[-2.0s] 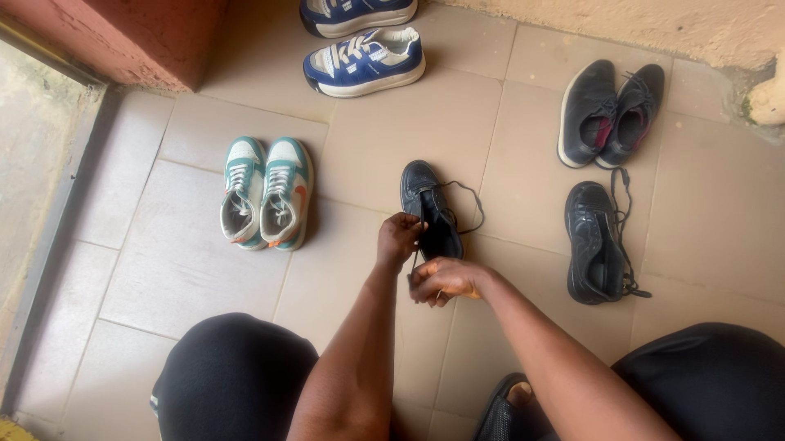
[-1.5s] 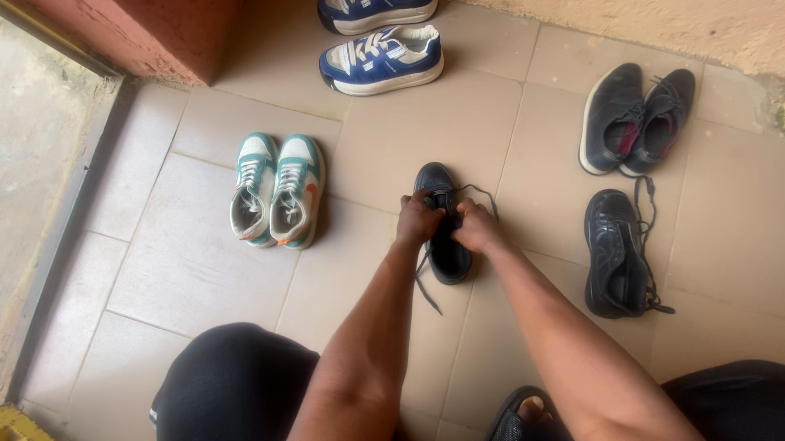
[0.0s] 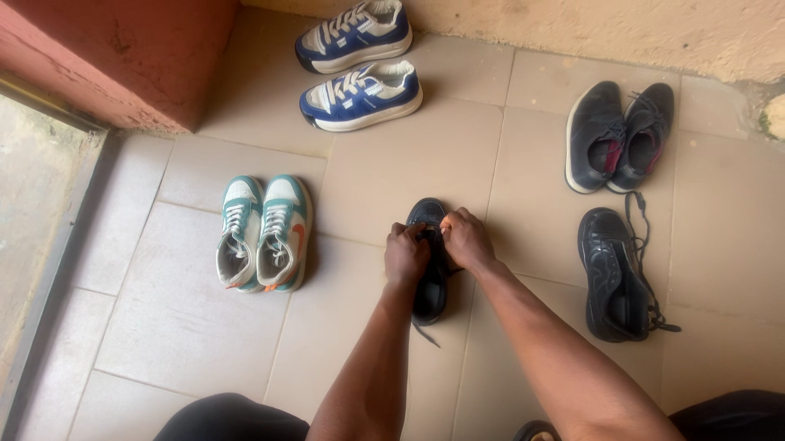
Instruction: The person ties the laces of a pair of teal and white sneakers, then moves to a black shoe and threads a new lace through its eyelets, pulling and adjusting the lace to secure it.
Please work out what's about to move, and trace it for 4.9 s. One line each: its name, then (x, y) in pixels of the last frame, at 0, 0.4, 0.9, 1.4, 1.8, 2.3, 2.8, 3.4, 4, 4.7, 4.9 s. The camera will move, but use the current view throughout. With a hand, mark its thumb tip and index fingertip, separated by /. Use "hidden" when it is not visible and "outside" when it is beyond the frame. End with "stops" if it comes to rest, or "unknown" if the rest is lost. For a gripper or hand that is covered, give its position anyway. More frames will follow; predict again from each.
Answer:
black shoelace: (437, 228) (451, 226) (472, 217) (472, 214) (481, 212) (497, 200) (498, 194) (479, 199) (493, 184) stops
left hand: (422, 241)/(423, 226) (417, 239)/(421, 225) (425, 235)/(418, 220) (427, 225)/(429, 220) (422, 222)/(423, 219) (423, 221)/(424, 218) (429, 200)/(424, 182) (449, 190)/(464, 164) (436, 209)/(440, 199) (412, 212)/(427, 209) (414, 219)/(429, 220)
right hand: (446, 228)/(445, 227) (458, 219)/(459, 218) (513, 212)/(517, 213) (507, 207)/(509, 209) (562, 194)/(570, 204) (603, 180)/(607, 192) (578, 186)/(581, 183) (523, 190)/(511, 196) (612, 130)/(581, 146) (651, 118)/(618, 149) (648, 117)/(617, 147)

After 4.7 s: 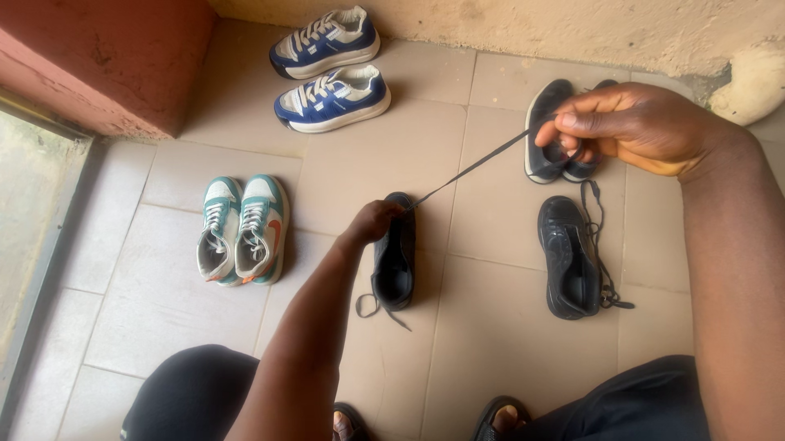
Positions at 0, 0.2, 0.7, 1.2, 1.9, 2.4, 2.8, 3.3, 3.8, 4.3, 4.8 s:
black shoelace: (454, 179) (455, 179) (460, 180) (449, 202) (433, 206) (438, 208) (436, 211) (423, 225) (447, 231) (426, 227) (449, 228)
left hand: (387, 213)/(401, 210) (390, 220)/(404, 220) (407, 217)/(407, 217) (424, 204)/(420, 212) (419, 211)/(422, 216) (411, 223)/(418, 220) (414, 225)/(415, 223) (419, 224)/(417, 225) (412, 220)/(410, 221) (417, 220)/(417, 220) (417, 215)/(416, 217)
right hand: (561, 110)/(543, 139) (556, 109)/(541, 137) (550, 118)/(538, 134) (491, 200)/(491, 184) (442, 207)/(443, 213) (457, 202)/(455, 209) (460, 201)/(456, 209) (414, 231)/(414, 229) (453, 227)/(452, 210) (428, 223)/(427, 227) (453, 233)/(456, 231)

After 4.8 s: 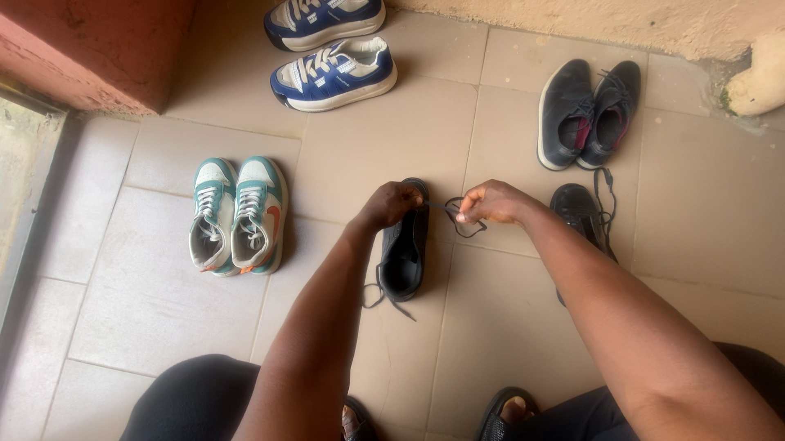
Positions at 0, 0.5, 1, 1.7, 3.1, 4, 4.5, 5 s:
black shoelace: (454, 213) (453, 209) (461, 208) (455, 194) (460, 181) (454, 171) (451, 157) (472, 132)
left hand: (420, 199)/(419, 201) (421, 199)/(420, 200) (459, 206)/(457, 196) (455, 194)/(451, 193) (455, 172)/(451, 177) (431, 158)/(428, 163) (397, 150)/(396, 156) (406, 144)/(407, 149)
right hand: (459, 219)/(462, 217) (465, 220)/(460, 216) (467, 211)/(461, 204) (464, 190)/(466, 194) (466, 177)/(470, 183) (499, 194)/(501, 197) (556, 169)/(557, 179) (709, 80)/(677, 96)

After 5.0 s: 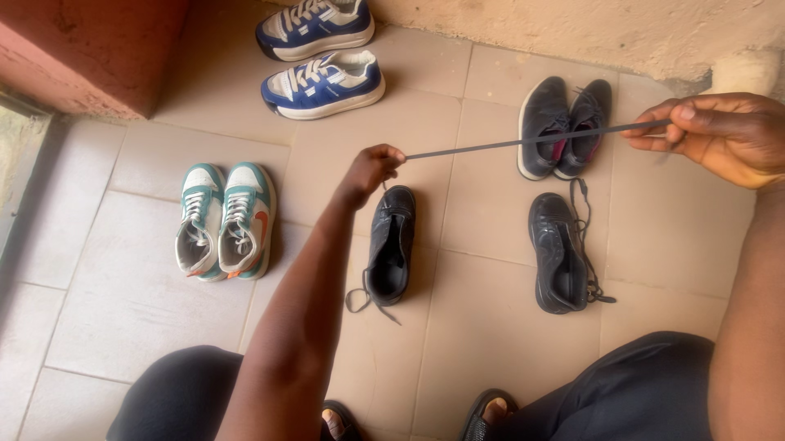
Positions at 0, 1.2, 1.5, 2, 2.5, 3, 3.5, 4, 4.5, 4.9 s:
black shoelace: (466, 149) (386, 225) (381, 233) (357, 211) (358, 210) (358, 208) (359, 209) (357, 211) (355, 207) (360, 205)
left hand: (403, 158)/(404, 163) (417, 205)/(417, 205) (408, 205)/(404, 209) (417, 205)/(401, 217) (398, 222)/(396, 234) (400, 223)/(400, 222) (401, 224)/(402, 220) (400, 223)/(399, 224) (396, 225)/(391, 224) (400, 232)/(392, 225)
right hand: (675, 112)/(649, 124) (424, 205)/(425, 211) (422, 209)/(424, 208) (416, 212)/(415, 212) (422, 221)/(419, 216) (419, 221)/(417, 216) (415, 221)/(414, 218) (412, 231)/(411, 222) (401, 255)/(411, 223) (399, 261)/(415, 245)

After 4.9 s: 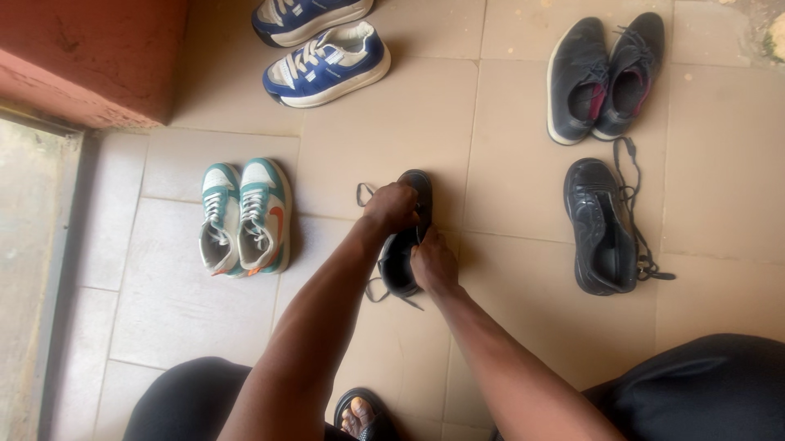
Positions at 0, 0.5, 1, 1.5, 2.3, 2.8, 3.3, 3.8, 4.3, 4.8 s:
black leather shoe: (406, 235) (404, 240) (403, 243) (401, 249) (405, 236) (402, 240) (400, 240) (404, 246) (402, 245) (399, 253)
black shoelace: (365, 195) (372, 217) (360, 207) (425, 189) (438, 163) (451, 159) (448, 162) (452, 172) (469, 171) (459, 173)
left hand: (412, 218)/(403, 211) (326, 228)/(310, 219) (278, 154)/(293, 176) (436, 114)/(438, 132) (396, 218)/(391, 208) (389, 207)/(396, 203) (411, 221)/(386, 195) (402, 225)/(385, 210) (402, 225)/(384, 209) (401, 225)/(399, 214)
right hand: (415, 249)/(432, 229) (418, 253)/(436, 229) (420, 255)/(436, 231) (420, 251)/(426, 192) (510, 49)/(482, 66) (532, 38)/(510, 60) (525, 41)/(503, 77) (571, 19)/(552, 58) (681, 7)/(662, 36) (616, 36)/(596, 64)

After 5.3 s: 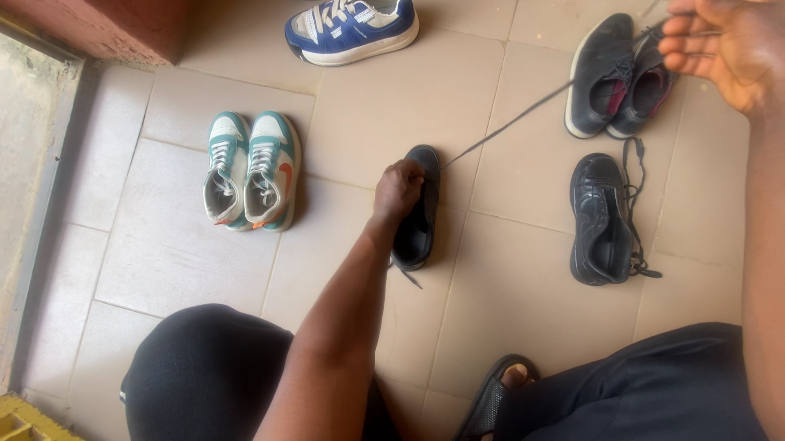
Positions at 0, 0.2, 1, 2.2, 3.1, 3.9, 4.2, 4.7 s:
black shoelace: (493, 135) (480, 125) (483, 119) (481, 135) (463, 108) (470, 112) (471, 114) (476, 117)
right hand: outside/(671, 15) outside/(646, 8) (613, 5)/(595, 21) (588, 49)/(595, 12) (426, 156)/(419, 140) (508, 8)/outside (527, 3)/(540, 8) (535, 14)/(539, 6)

